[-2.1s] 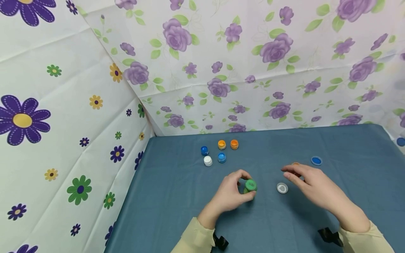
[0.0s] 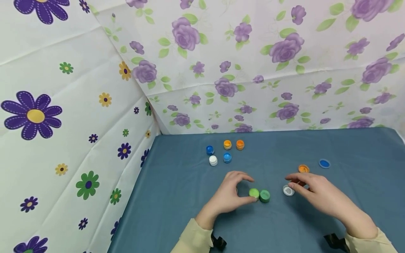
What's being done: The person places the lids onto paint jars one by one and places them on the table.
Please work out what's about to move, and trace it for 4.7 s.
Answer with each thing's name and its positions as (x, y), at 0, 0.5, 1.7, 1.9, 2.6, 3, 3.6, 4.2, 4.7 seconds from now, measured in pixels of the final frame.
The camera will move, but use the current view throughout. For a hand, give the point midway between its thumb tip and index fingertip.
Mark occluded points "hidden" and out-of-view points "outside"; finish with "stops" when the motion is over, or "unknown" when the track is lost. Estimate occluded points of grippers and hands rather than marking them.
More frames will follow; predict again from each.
dark blue paint jar: (210, 150) (210, 150) (210, 149) (210, 150) (208, 150) (197, 149) (203, 158) (218, 165) (221, 168)
left hand: (251, 188) (207, 162) (206, 150) (207, 149) (206, 149) (197, 148) (201, 156) (216, 163) (216, 164)
right hand: (280, 180) (282, 178) (292, 168) (291, 169) (293, 172) (307, 168) (328, 167) (325, 160) (320, 162)

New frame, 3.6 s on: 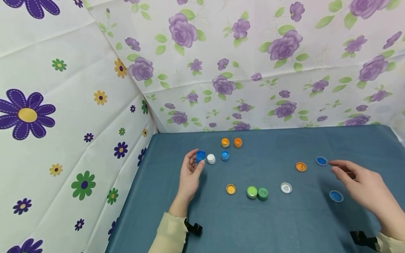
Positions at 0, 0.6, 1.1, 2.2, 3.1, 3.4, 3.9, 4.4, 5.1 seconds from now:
dark blue paint jar: (201, 157) (216, 164) (219, 166) (228, 170) (233, 174) (233, 175) (234, 177) stops
dark blue jar lid: (321, 161) (321, 161) (322, 161) (280, 157) (243, 170) (240, 172) (240, 175) stops
left hand: (199, 155) (214, 161) (215, 163) (223, 166) (228, 170) (229, 170) stops
right hand: (325, 164) (322, 157) (317, 160) (273, 156) (238, 168) (236, 171) (236, 174) (237, 179) (239, 172)

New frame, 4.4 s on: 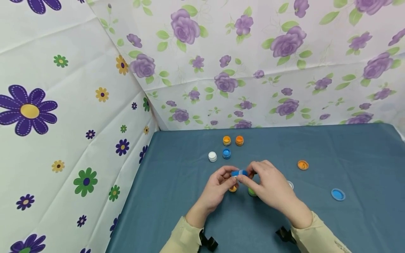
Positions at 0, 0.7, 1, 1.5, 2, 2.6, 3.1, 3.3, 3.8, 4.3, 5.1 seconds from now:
dark blue paint jar: (235, 175) (237, 175) (237, 176) (239, 180) (239, 177) (240, 180) (241, 179) (242, 181) (241, 181) (235, 178) (262, 184)
dark blue jar lid: (244, 174) (242, 174) (242, 175) (245, 178) (243, 175) (245, 177) (245, 177) (246, 180) (243, 177) (234, 174) (262, 182)
left hand: (235, 173) (233, 170) (233, 171) (238, 177) (235, 172) (238, 178) (237, 175) (237, 176) (238, 182) (235, 175) (261, 182)
right hand: (239, 177) (241, 169) (239, 175) (242, 177) (241, 172) (241, 178) (243, 173) (241, 179) (238, 177) (267, 154) (302, 163)

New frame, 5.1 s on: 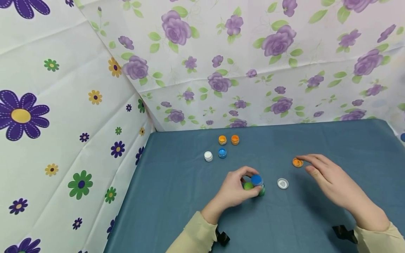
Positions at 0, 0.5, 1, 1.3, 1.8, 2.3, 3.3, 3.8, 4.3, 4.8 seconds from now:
dark blue paint jar: (257, 183) (271, 186) stops
dark blue jar lid: (257, 180) (272, 184) stops
left hand: (256, 180) (271, 185) (271, 185) (270, 188) (268, 186) (224, 166) (202, 155) (209, 141) (219, 138) (221, 139)
right hand: (295, 160) (298, 163) (297, 165) (296, 165) (296, 165) (297, 165) (299, 167) (306, 166) (302, 168) (300, 170)

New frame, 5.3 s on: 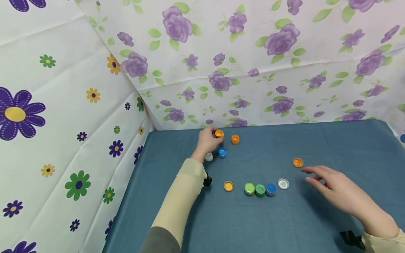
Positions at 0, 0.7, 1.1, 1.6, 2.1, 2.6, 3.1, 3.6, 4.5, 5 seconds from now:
yellow paint jar: (218, 134) (211, 156) (209, 162) (208, 161) (209, 162) (208, 161) (215, 164) (219, 167) (228, 176) (228, 177)
yellow jar lid: (228, 186) (228, 186) (228, 186) (228, 186) (228, 187) (228, 185) (250, 161) (257, 157) (235, 174) (235, 176)
left hand: (219, 135) (212, 153) (208, 160) (206, 158) (207, 161) (207, 160) (212, 162) (217, 165) (226, 173) (226, 174)
right hand: (296, 172) (253, 180) (232, 182) (226, 182) (224, 187) (224, 184) (245, 160) (250, 155) (230, 173) (231, 175)

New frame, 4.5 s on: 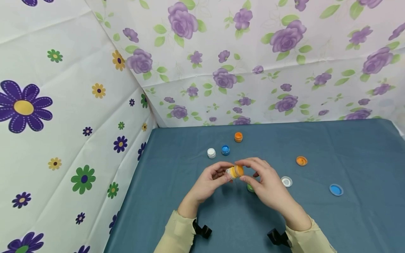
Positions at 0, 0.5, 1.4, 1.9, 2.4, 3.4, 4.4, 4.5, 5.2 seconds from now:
right hand: (234, 170) (234, 172) (235, 178) (233, 171) (232, 173) (234, 176) (233, 174) stops

